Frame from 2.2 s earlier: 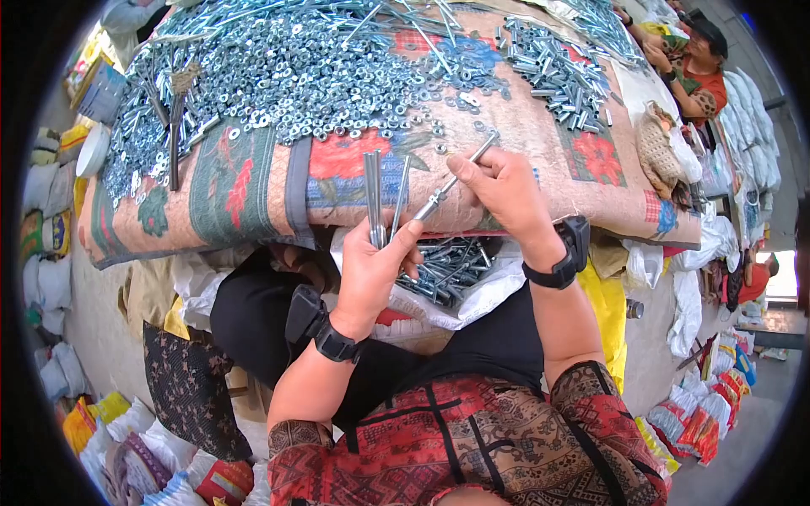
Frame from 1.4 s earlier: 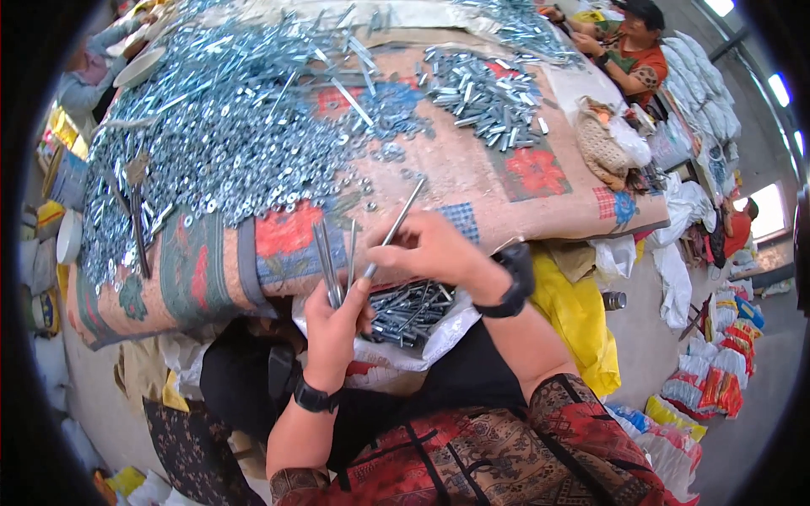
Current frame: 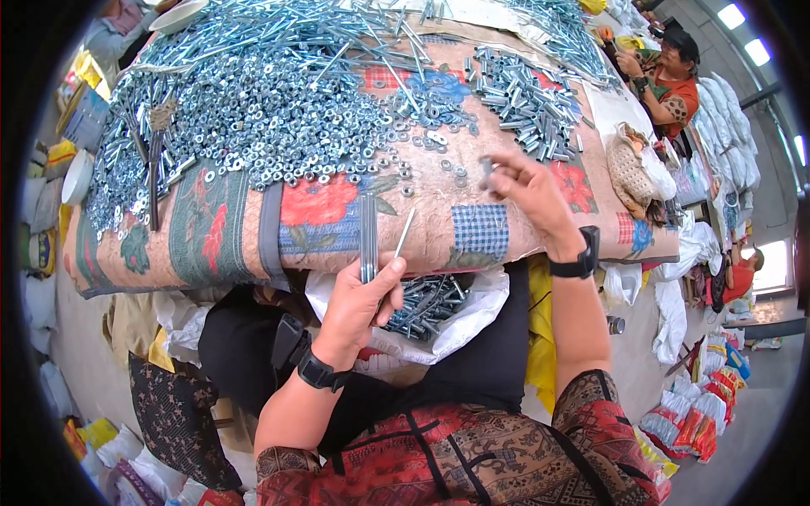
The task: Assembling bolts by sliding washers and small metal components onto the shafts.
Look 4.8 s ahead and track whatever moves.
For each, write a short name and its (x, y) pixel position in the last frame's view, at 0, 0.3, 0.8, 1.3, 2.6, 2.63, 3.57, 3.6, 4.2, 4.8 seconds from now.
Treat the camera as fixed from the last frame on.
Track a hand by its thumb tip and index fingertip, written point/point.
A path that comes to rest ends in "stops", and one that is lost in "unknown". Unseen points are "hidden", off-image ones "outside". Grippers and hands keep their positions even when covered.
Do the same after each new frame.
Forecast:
bunch of long silver bolts: (368, 238) (378, 245) (373, 239) (340, 234) (347, 238) (347, 238) (349, 235) (348, 235) (364, 238) (382, 251)
long silver bolt: (404, 235) (416, 244) (406, 261) (376, 234) (379, 238) (380, 238) (392, 236) (393, 233) (404, 262) (441, 229)
short metal sleeve: (487, 173) (444, 206) (394, 283) (368, 283) (371, 287) (370, 287) (376, 286) (375, 286) (384, 293) (418, 260)
left hand: (398, 259)/(409, 262) (405, 267)/(418, 277) (400, 257)/(410, 261) (368, 251)/(381, 255) (373, 254)/(383, 257) (373, 254)/(383, 257) (386, 256)/(391, 263) (384, 254)/(389, 262) (384, 257)/(397, 265) (401, 275)/(405, 283)
right hand: (493, 178)/(483, 165) (457, 214)/(442, 201) (409, 255)/(406, 240) (456, 161)/(459, 154) (464, 176)/(464, 168) (464, 177)/(463, 169) (426, 201)/(420, 189) (429, 190)/(424, 180) (420, 239)/(420, 227) (446, 201)/(438, 215)

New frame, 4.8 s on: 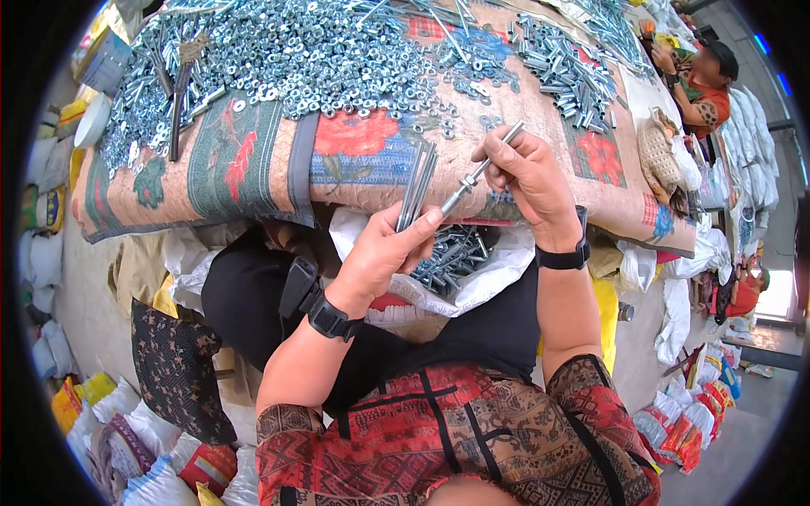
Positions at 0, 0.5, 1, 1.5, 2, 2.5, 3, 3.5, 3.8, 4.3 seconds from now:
bunch of long silver bolts: (416, 187) (402, 186) (409, 183) (406, 179) (434, 208) (353, 151) (353, 161) (349, 161) (360, 160) (353, 160)
long silver bolt: (481, 170) (470, 176) (466, 175) (462, 178) (472, 181) (452, 224) (456, 227) hidden hidden hidden
short metal sleeve: (453, 200) (440, 202) (441, 203) (434, 207) hidden hidden hidden hidden hidden hidden
left hand: (435, 213)/(437, 224) (437, 217)/(431, 216) (439, 217)/(430, 215) (437, 218)/(425, 215) (444, 232)/(433, 228) (370, 172)/(397, 185) (372, 186)/(392, 186) (372, 183)/(390, 184) (379, 184)/(397, 183) (373, 182)/(393, 182)
right hand: (489, 140)/(479, 156) (460, 177)/(464, 184) (479, 150)/(467, 150) (472, 155)/(459, 146) (454, 199)/(451, 195) (465, 232)/(456, 220) (465, 251)/(470, 242) (463, 260)/(461, 254) (453, 242)/(450, 240) (411, 238)/(414, 233)

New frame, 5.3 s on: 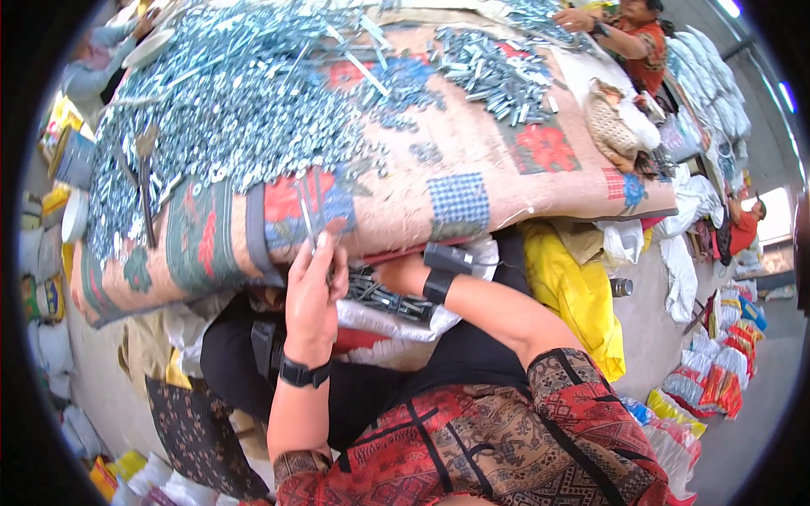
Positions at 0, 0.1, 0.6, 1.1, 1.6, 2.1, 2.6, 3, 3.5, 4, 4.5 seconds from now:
bunch of long silver bolts: (311, 211) (293, 221) (308, 220) (341, 232) (336, 233) (304, 234) (301, 231) (322, 234) (310, 234) (322, 228) (333, 241)
long silver bolt: hidden hidden hidden (367, 217) (373, 223) (339, 214) (334, 213) (359, 216) (344, 209) (361, 213) (378, 254)
short metal sleeve: hidden hidden hidden (417, 155) (368, 239) hidden hidden hidden hidden hidden hidden
left hand: (325, 238)/(340, 225) (308, 248)/(322, 233) (323, 239)/(340, 234) (359, 250)/(365, 250) (358, 249)/(369, 252) (327, 246)/(335, 248) (325, 243)/(332, 245) (350, 250)/(352, 248) (338, 246)/(341, 244) (349, 249)/(350, 247) (354, 258)/(367, 264)
right hand: (377, 274)/(372, 261) (371, 294)/(365, 280) (504, 110)/(520, 111) (431, 156)/(414, 151) (375, 217)/(374, 207) (420, 160)/(421, 147) (383, 152)/(383, 144) (379, 182)/(369, 172) (375, 171)/(378, 157) (380, 175)/(377, 172) (410, 213)/(410, 209)

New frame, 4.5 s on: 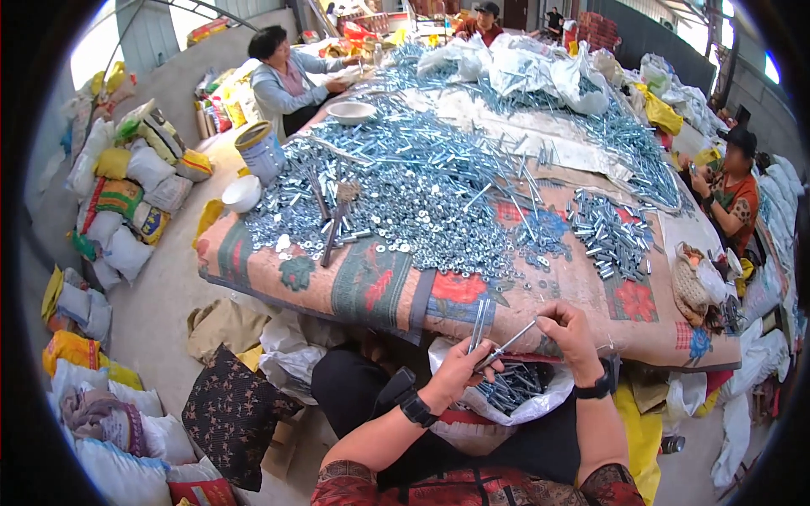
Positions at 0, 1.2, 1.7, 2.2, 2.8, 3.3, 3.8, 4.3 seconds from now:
bunch of long silver bolts: (480, 325) (516, 285) (519, 249) (504, 271) (497, 273) (504, 277) (489, 269) (508, 288)
long silver bolt: (506, 344) (567, 290) (557, 248) (542, 269) (536, 266) (543, 271) hidden hidden
left hand: (490, 341)/(495, 350) (532, 307)/(529, 311) (529, 267)/(526, 271) (517, 288)/(514, 291) (510, 290)/(506, 294) (517, 295)/(514, 303) (491, 282)/(499, 292) (515, 305)/(518, 312)
right hand: (538, 322)/(538, 321) (557, 290)/(559, 298) (557, 237)/(554, 240) (542, 265)/(544, 267) (530, 257)/(529, 261) (536, 278)/(528, 273) (591, 280)/(610, 282) (572, 281)/(564, 266)

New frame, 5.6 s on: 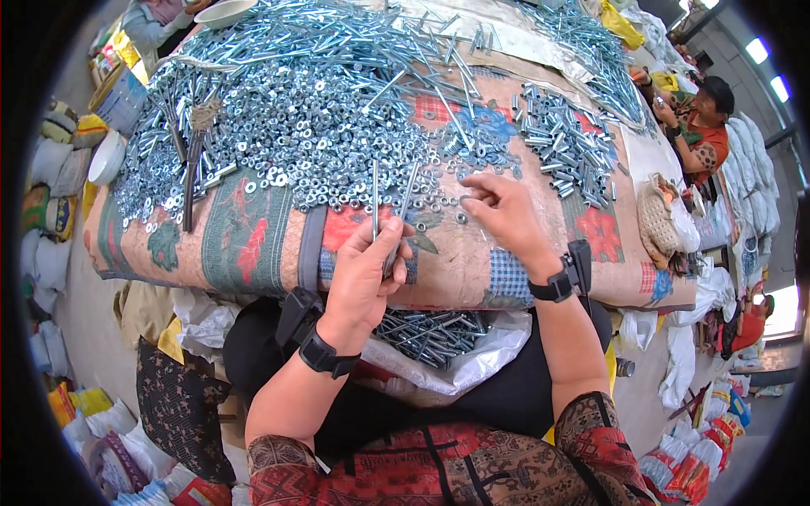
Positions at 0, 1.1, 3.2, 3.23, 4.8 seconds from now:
bunch of long silver bolts: (376, 202) (393, 197) (424, 224) stops
long silver bolt: (406, 200) (429, 199) (488, 223) (491, 226) (475, 213)
short metal sleeve: (391, 257) (407, 256) (458, 247) (458, 249) (445, 242)
left hand: (394, 221)/(406, 232) (415, 225)/(426, 234) (442, 253)/(444, 265) (443, 254)/(444, 263) (435, 253)/(431, 263)
right hand: (469, 206)/(469, 196) (478, 199)/(478, 175) (478, 241)/(473, 233) (477, 241)/(473, 232) (473, 213)/(470, 186)

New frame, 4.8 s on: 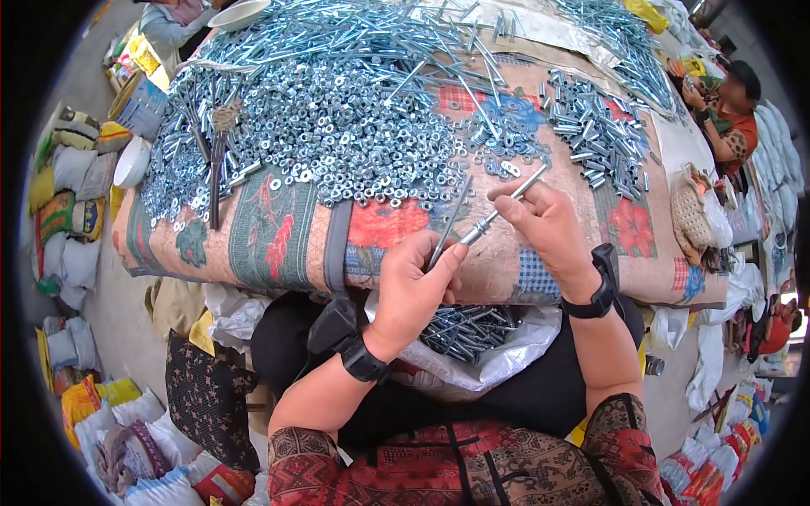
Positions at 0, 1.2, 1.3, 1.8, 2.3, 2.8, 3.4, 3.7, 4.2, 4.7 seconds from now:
bunch of long silver bolts: (451, 223) (489, 228) (495, 230) (482, 216) (430, 185) (412, 181) (406, 180) (402, 179) (412, 178) (421, 184)
left hand: (462, 248)/(457, 258) (469, 260)/(487, 259) (473, 262)/(491, 263) (462, 240)/(473, 240) (420, 222)/(433, 219) (406, 216)/(419, 216) (400, 214)/(415, 215) (397, 211)/(411, 211) (407, 213)/(420, 211) (415, 217)/(427, 216)
right hand: (500, 206)/(497, 177) (550, 204)/(538, 181) (544, 208)/(531, 189) (471, 252)/(465, 238) (523, 175)/(523, 168) (523, 172)/(529, 167) (492, 156)/(494, 152) (477, 176)/(471, 169) (487, 207)/(484, 201) (532, 214)/(528, 205)

